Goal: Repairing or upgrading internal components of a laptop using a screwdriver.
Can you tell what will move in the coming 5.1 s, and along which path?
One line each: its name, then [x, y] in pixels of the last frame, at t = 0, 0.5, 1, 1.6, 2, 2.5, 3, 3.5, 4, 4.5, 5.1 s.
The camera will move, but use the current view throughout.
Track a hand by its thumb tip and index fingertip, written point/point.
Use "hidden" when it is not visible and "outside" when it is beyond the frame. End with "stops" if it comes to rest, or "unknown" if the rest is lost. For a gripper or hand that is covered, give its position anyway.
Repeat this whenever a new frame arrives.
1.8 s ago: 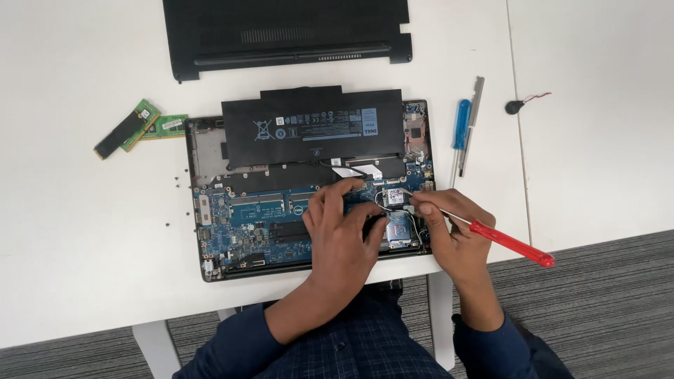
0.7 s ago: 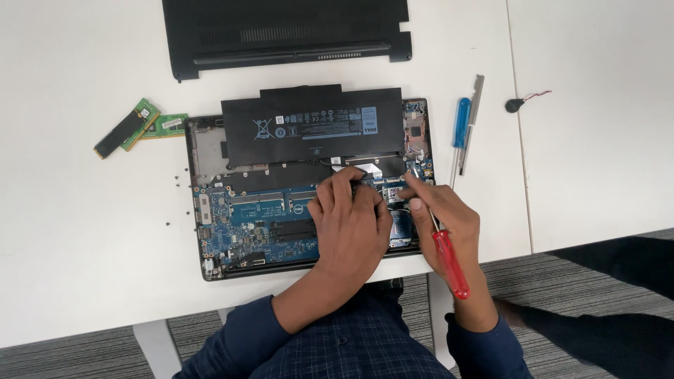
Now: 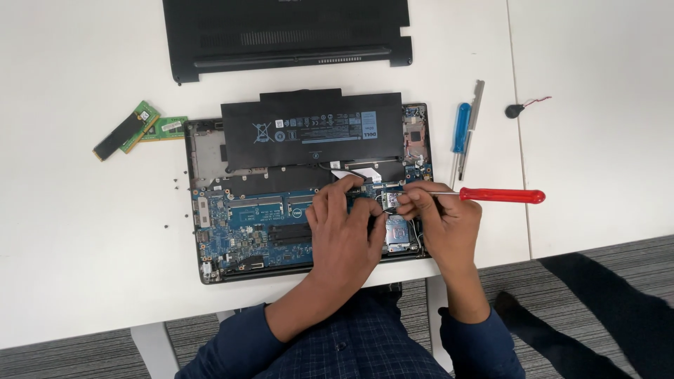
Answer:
red-handled screwdriver: [469, 194] [465, 192] [463, 196] [463, 192] [465, 180] [464, 239] [432, 245] [446, 238] [394, 232] [379, 239] [375, 241]
left hand: [381, 220]/[374, 217] [381, 220]/[374, 215] [381, 220]/[374, 216] [382, 220]/[374, 218] [383, 221]/[376, 217] [382, 212]/[373, 214] [388, 220]/[379, 219] [389, 223]/[380, 220] [387, 210]/[380, 211] [378, 220]/[383, 205] [373, 223]/[385, 203]
right hand: [413, 191]/[407, 183] [409, 189]/[404, 184] [408, 191]/[402, 186] [408, 190]/[402, 187] [410, 183]/[402, 185] [415, 200]/[412, 187] [402, 200]/[400, 183] [406, 203]/[403, 182] [393, 220]/[396, 204] stops

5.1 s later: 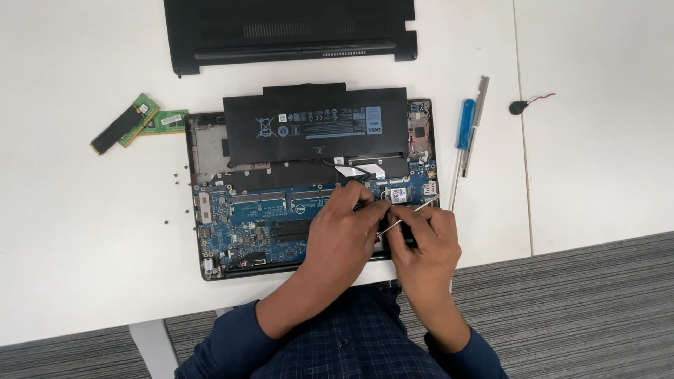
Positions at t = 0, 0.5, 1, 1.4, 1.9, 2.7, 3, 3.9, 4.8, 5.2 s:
red-handled screwdriver: [377, 238] [380, 245] [384, 249] [383, 246] [388, 252] [389, 251] [391, 249] [395, 244] [397, 252] [398, 254]
left hand: [376, 221]/[388, 200] [375, 223]/[389, 201] [380, 227]/[391, 203] [377, 227]/[390, 204] [379, 229]/[392, 203] [383, 229]/[389, 201] [386, 232]/[390, 200] [378, 226]/[386, 199] [377, 229]/[388, 201] [380, 233]/[390, 204]
right hand: [392, 220]/[395, 206] [398, 220]/[398, 206] [402, 223]/[402, 210] [400, 220]/[399, 206] [405, 221]/[399, 207] [409, 223]/[399, 205] [409, 219]/[401, 205] [410, 212]/[409, 205] [398, 219]/[401, 207] [398, 220]/[400, 207]

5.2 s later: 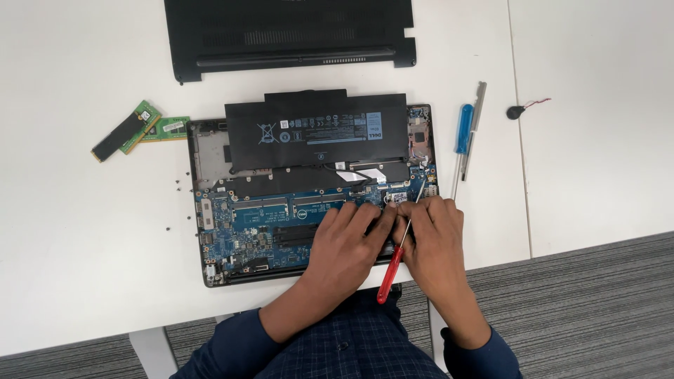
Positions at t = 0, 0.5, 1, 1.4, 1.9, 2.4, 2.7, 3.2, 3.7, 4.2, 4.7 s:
red-handled screwdriver: [398, 255] [398, 256] [399, 258] [399, 258] [418, 259] [478, 211] [468, 205] stops
right hand: [398, 222]/[400, 208] [396, 219]/[398, 208] [398, 222]/[398, 209] [397, 221]/[399, 210] [414, 215]/[413, 197] [421, 198]/[412, 194] [414, 194]/[405, 191] stops

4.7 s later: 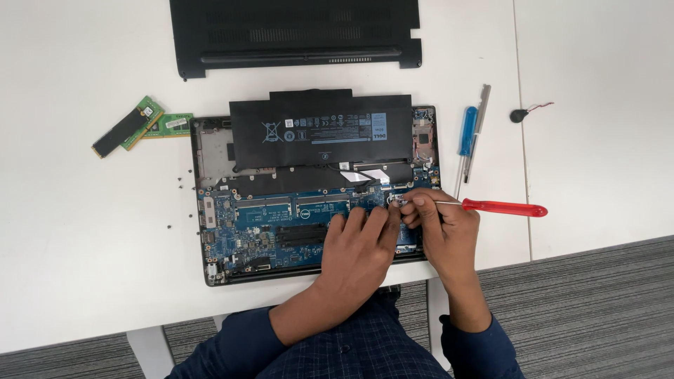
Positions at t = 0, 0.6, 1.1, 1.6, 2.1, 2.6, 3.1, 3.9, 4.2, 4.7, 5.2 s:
red-handled screwdriver: [471, 205] [456, 217] [457, 211] [460, 208] [469, 212] [467, 211] [468, 210] [468, 211] [466, 210] [459, 205] [452, 199]
left hand: [382, 233]/[393, 206] [382, 236]/[390, 214] [382, 245]/[392, 217] [395, 241]/[392, 222] [399, 240]/[393, 215] [400, 241]/[393, 222] [401, 243]/[395, 223] [397, 244]/[393, 226] [397, 242]/[392, 225] [399, 244]/[393, 229] [385, 225]/[387, 205]
right hand: [417, 195]/[406, 194] [408, 202]/[400, 198] [408, 201]/[401, 195] [410, 199]/[402, 194] [415, 198]/[405, 195] [413, 198]/[405, 196] [413, 199]/[404, 197] [413, 199]/[404, 197] [411, 199]/[402, 197] [407, 200]/[397, 197] [399, 199]/[392, 198]

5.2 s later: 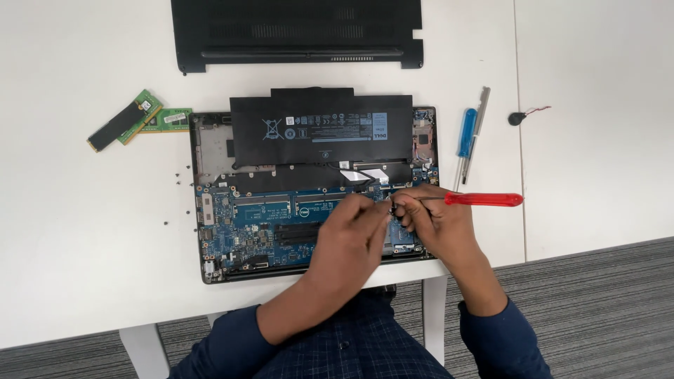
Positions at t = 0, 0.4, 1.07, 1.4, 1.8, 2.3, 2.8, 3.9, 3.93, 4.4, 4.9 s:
red-handled screwdriver: [454, 199] [464, 191] [476, 181] [459, 174] [463, 168] [471, 163] [472, 166] [469, 187] [469, 188] [466, 205] [475, 212]
left hand: [388, 223]/[390, 203] [471, 207]/[482, 172] [457, 186]/[480, 162] [403, 192]/[390, 193] [397, 211]/[385, 210] [399, 206]/[382, 202] [392, 206]/[380, 211] [404, 206]/[393, 208] [404, 207]/[393, 210] [408, 208]/[401, 202] [405, 217]/[408, 208]
right hand: [401, 198]/[394, 197] [412, 207]/[411, 201] [420, 199]/[417, 202] [414, 190]/[408, 187] [414, 186]/[408, 185] [420, 184]/[414, 181] [420, 184]/[417, 183] [416, 197]/[414, 189] [415, 198]/[414, 189] [412, 205]/[412, 197] [417, 203]/[417, 194]

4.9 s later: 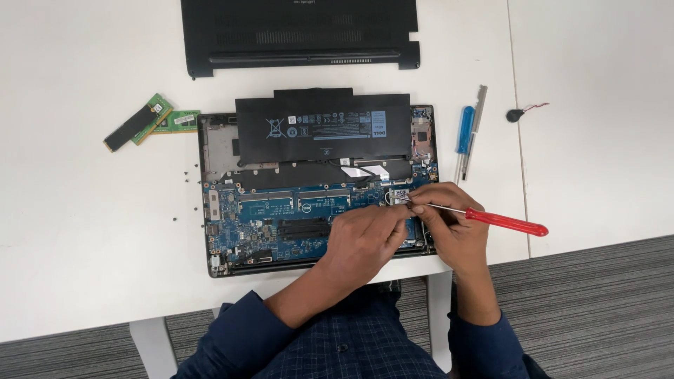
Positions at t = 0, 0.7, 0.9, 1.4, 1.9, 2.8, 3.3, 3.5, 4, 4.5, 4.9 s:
red-handled screwdriver: [474, 215] [469, 225] [496, 216] [513, 217] [435, 205] [435, 209] [434, 218] [432, 220] [445, 212] [521, 220] [424, 239]
left hand: [404, 220]/[406, 211] [398, 221]/[399, 221] [384, 208]/[379, 186] [392, 209]/[384, 189] [386, 217]/[395, 212] [392, 216]/[392, 216] [387, 215]/[383, 222] [388, 214]/[381, 223] [396, 216]/[382, 220] [394, 205]/[384, 197] [394, 207]/[382, 192]
right hand: [416, 206]/[416, 197] [413, 211]/[412, 202] [436, 198]/[436, 187] [465, 199]/[449, 199] [407, 226]/[403, 220] [393, 233]/[403, 217] [395, 233]/[399, 222] [393, 234]/[397, 223] [407, 223]/[412, 214] [482, 214]/[456, 208] [401, 206]/[401, 191]

